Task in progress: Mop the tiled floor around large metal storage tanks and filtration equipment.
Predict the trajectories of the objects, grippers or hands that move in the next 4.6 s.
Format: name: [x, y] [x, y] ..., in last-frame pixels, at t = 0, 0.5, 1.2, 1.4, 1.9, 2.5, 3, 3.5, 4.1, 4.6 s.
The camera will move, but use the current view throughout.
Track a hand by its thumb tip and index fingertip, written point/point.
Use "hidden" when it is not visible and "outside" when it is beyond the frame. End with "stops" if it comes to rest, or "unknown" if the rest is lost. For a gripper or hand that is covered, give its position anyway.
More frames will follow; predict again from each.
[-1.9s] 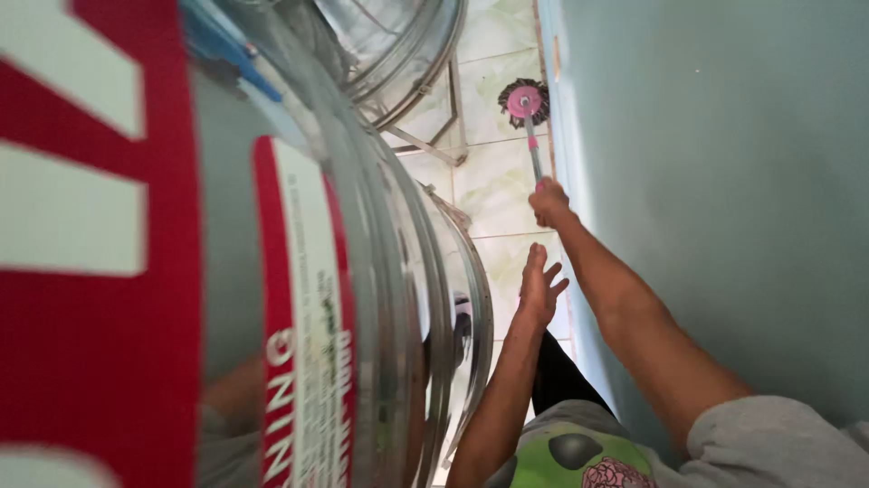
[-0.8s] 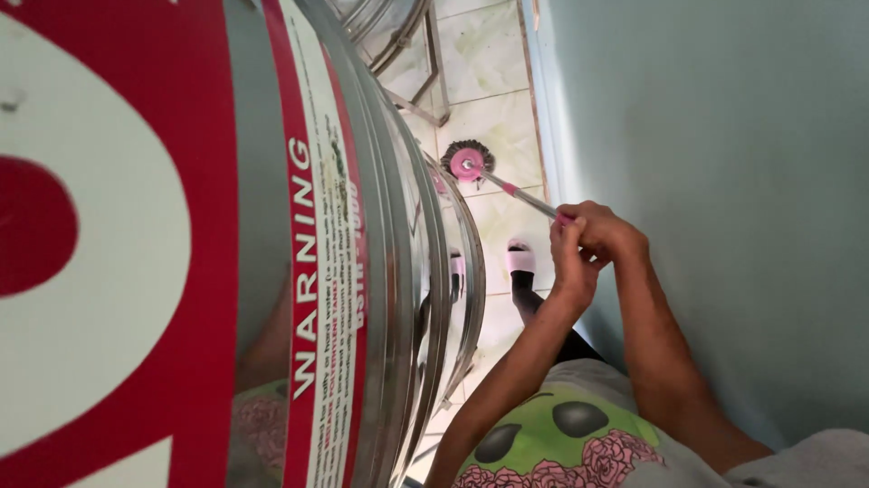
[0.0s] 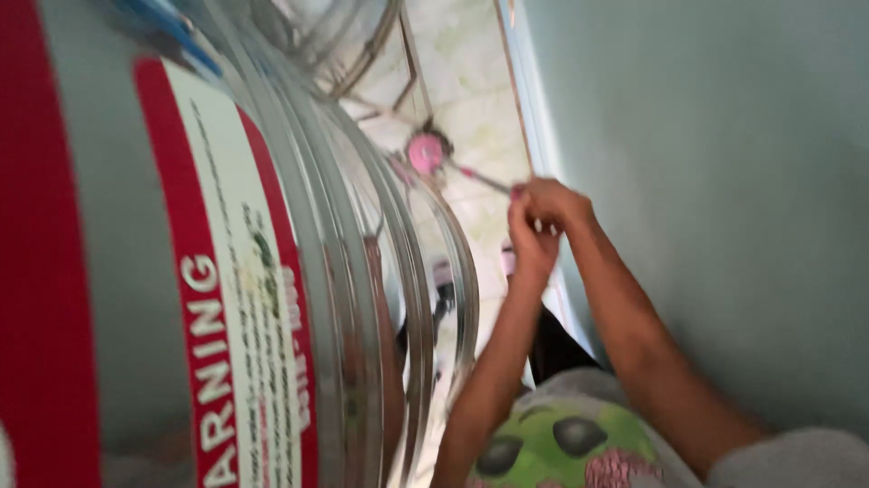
pink spin mop with metal handle: [467, 172] [460, 153] [458, 175] [431, 155] [463, 172] [433, 153] [412, 152] [498, 163] [486, 142] [488, 112]
left hand: [529, 202]/[531, 190] [530, 200]/[529, 188] [513, 226]/[532, 221] [482, 222]/[507, 221] [494, 231]/[509, 228] [485, 206]/[504, 206] [448, 202]/[451, 193] [573, 209]/[565, 187] [517, 226]/[491, 214] [536, 184]/[520, 182]
right hand: [518, 199]/[521, 205] [528, 188]/[518, 174] [508, 220]/[506, 210] [471, 209]/[468, 197] [515, 209]/[515, 214] [474, 189]/[476, 197] [487, 193]/[487, 196] [553, 199]/[554, 200] [504, 207]/[511, 209] [514, 172]/[519, 171]

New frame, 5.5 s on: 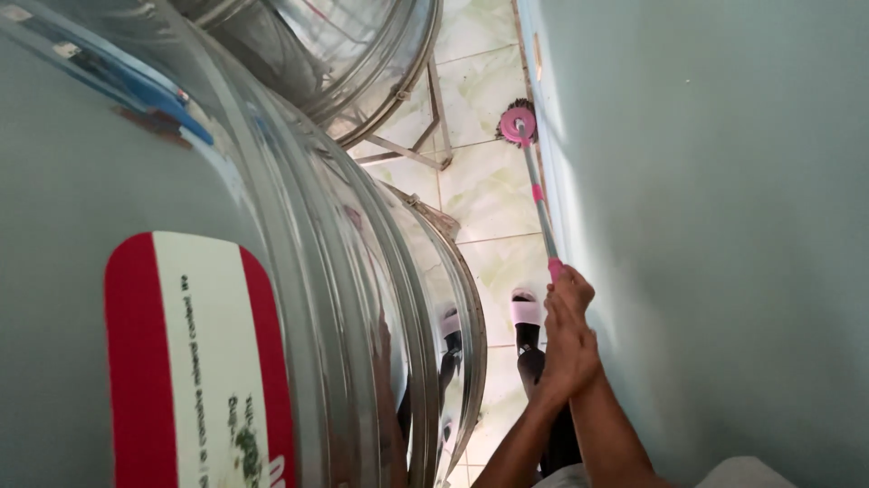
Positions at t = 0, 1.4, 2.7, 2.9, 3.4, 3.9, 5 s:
pink spin mop with metal handle: [536, 192] [495, 209] [529, 343] [512, 306] [530, 405] [547, 404] [519, 455]
left hand: [585, 321]/[552, 283] [517, 308]/[530, 307] [576, 405]/[585, 402] [546, 360]/[549, 366] [568, 472]/[589, 480] [588, 476]/[602, 486] outside
right hand: [547, 220]/[551, 226] [518, 271]/[520, 266] [580, 432]/[573, 413] [543, 378]/[540, 367] outside outside outside

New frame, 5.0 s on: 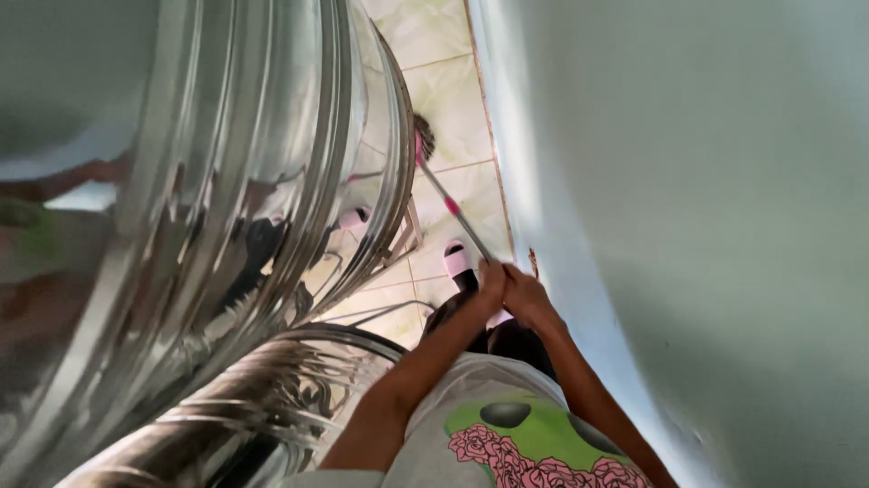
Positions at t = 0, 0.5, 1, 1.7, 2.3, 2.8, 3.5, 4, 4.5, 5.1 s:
pink spin mop with metal handle: [451, 206] [477, 231] [474, 182] [508, 285] [477, 281] [465, 278] [472, 291] [470, 282] [447, 240] [460, 239]
left hand: [496, 264]/[496, 263] [509, 289]/[504, 286] [499, 237]/[491, 237] [548, 339]/[525, 312] [527, 310]/[489, 290] [510, 296]/[481, 283] [508, 295]/[508, 302] [499, 299]/[505, 305] [481, 252]/[487, 259] [506, 252]/[514, 259]
right hand: [499, 274]/[499, 265] [520, 322]/[511, 303] [501, 263]/[495, 252] [552, 376]/[549, 363] [533, 351]/[525, 345] [519, 350]/[508, 333] [526, 357]/[522, 357] [517, 349]/[516, 343] [523, 324]/[516, 317] [556, 297]/[542, 287]

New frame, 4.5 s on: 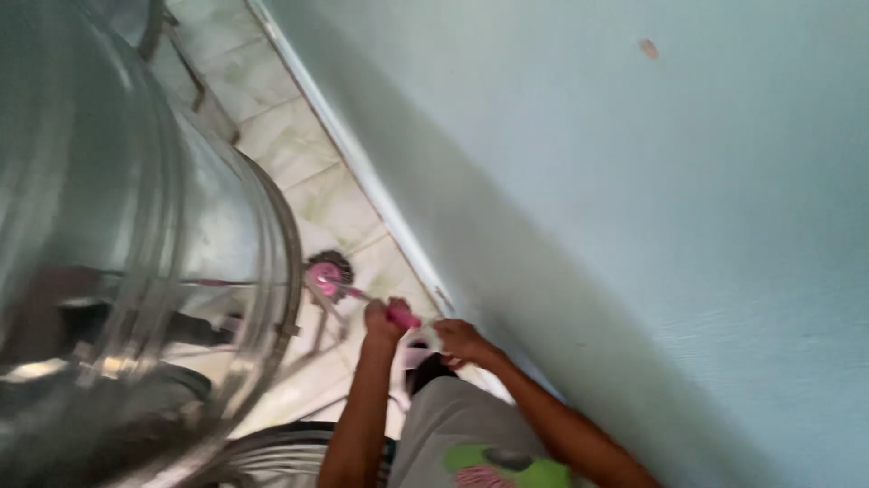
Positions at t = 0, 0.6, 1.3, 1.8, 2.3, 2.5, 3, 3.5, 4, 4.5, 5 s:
pink spin mop with metal handle: [356, 293] [362, 283] [322, 260] [310, 278] [308, 278] [330, 277] [332, 283] [374, 348] [389, 359] [384, 360] [415, 383]
left hand: [392, 295]/[397, 297] [405, 279]/[414, 283] [353, 275]/[331, 256] [353, 271]/[341, 256] [345, 278]/[316, 266] [362, 286]/[336, 269] [393, 307]/[351, 303] [421, 428]/[404, 417] [423, 439]/[409, 426] [435, 454]/[418, 444] outside/[463, 477]
right hand: [435, 330]/[432, 330] [430, 275]/[423, 277] [326, 238]/[315, 254] [344, 289]/[313, 289] [339, 269]/[307, 273] [355, 277]/[361, 286] [363, 287]/[370, 296] [393, 382]/[397, 381] [405, 388]/[406, 387] [406, 396]/[406, 396] [441, 422]/[434, 418]

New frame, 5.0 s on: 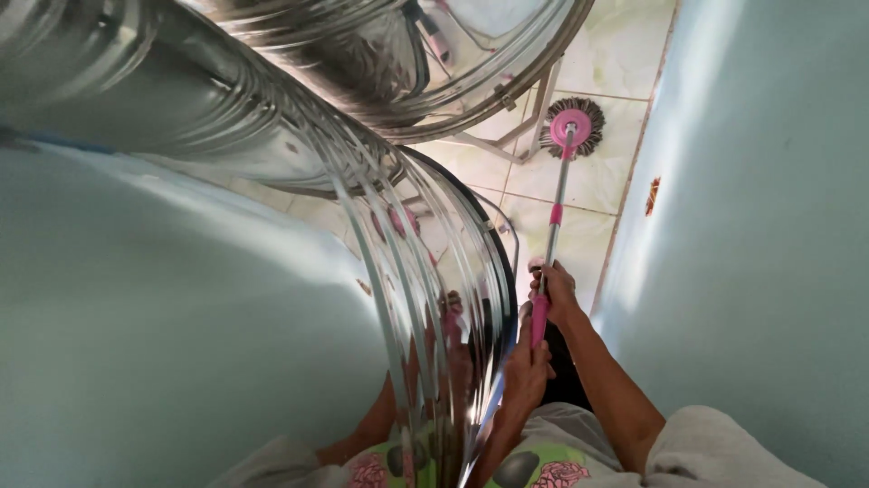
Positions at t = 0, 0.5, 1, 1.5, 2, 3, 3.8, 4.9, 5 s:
pink spin mop with metal handle: [557, 214] [556, 222] [550, 269] [586, 214] [546, 305] [527, 300] [503, 225] [531, 343] [529, 336]
left hand: [544, 343]/[530, 309] [540, 376]/[519, 343] [514, 415]/[509, 383] [548, 450]/[540, 414] [539, 431]/[532, 398] [543, 436]/[544, 412] [518, 402]/[519, 379] [541, 472]/[536, 438] [521, 464]/[521, 433]
right hand: [543, 265]/[540, 258] [538, 293]/[544, 280] [527, 326]/[533, 315] [578, 284]/[586, 267] [542, 372]/[543, 368] [557, 385]/[559, 360] [518, 283]/[520, 270] [544, 417]/[549, 403] [530, 405]/[530, 394]

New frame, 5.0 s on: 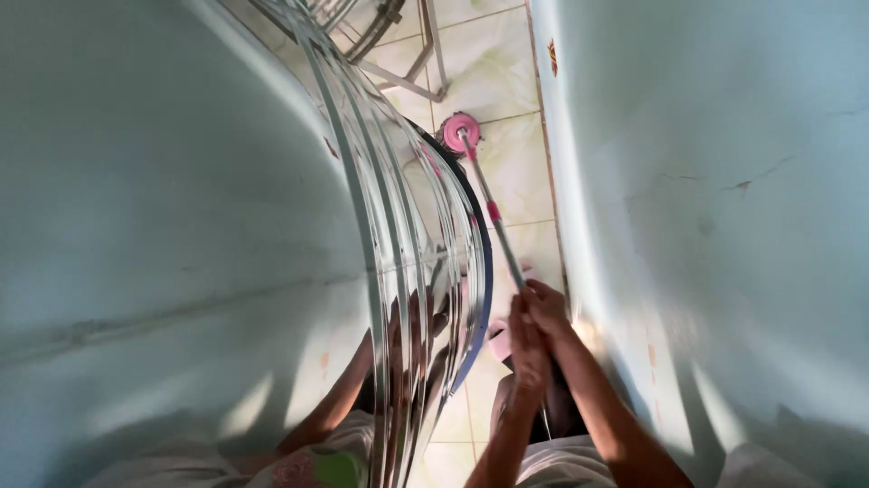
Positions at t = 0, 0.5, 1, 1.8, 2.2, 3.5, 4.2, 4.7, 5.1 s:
pink spin mop with metal handle: [493, 211] [498, 222] [504, 241] [526, 266] [529, 205] [536, 395] [543, 428] [532, 383] [517, 451]
left hand: [526, 314]/[518, 295] [496, 324]/[498, 306] [503, 352]/[504, 330] [525, 371]/[528, 352] [539, 288]/[538, 274] outside outside [527, 433]/[539, 446] outside
right hand: [524, 289]/[521, 283] [504, 301]/[505, 294] [515, 320]/[516, 308] [539, 332]/[532, 336] [547, 255]/[542, 265] outside/[564, 474] outside [532, 464]/[531, 461] outside

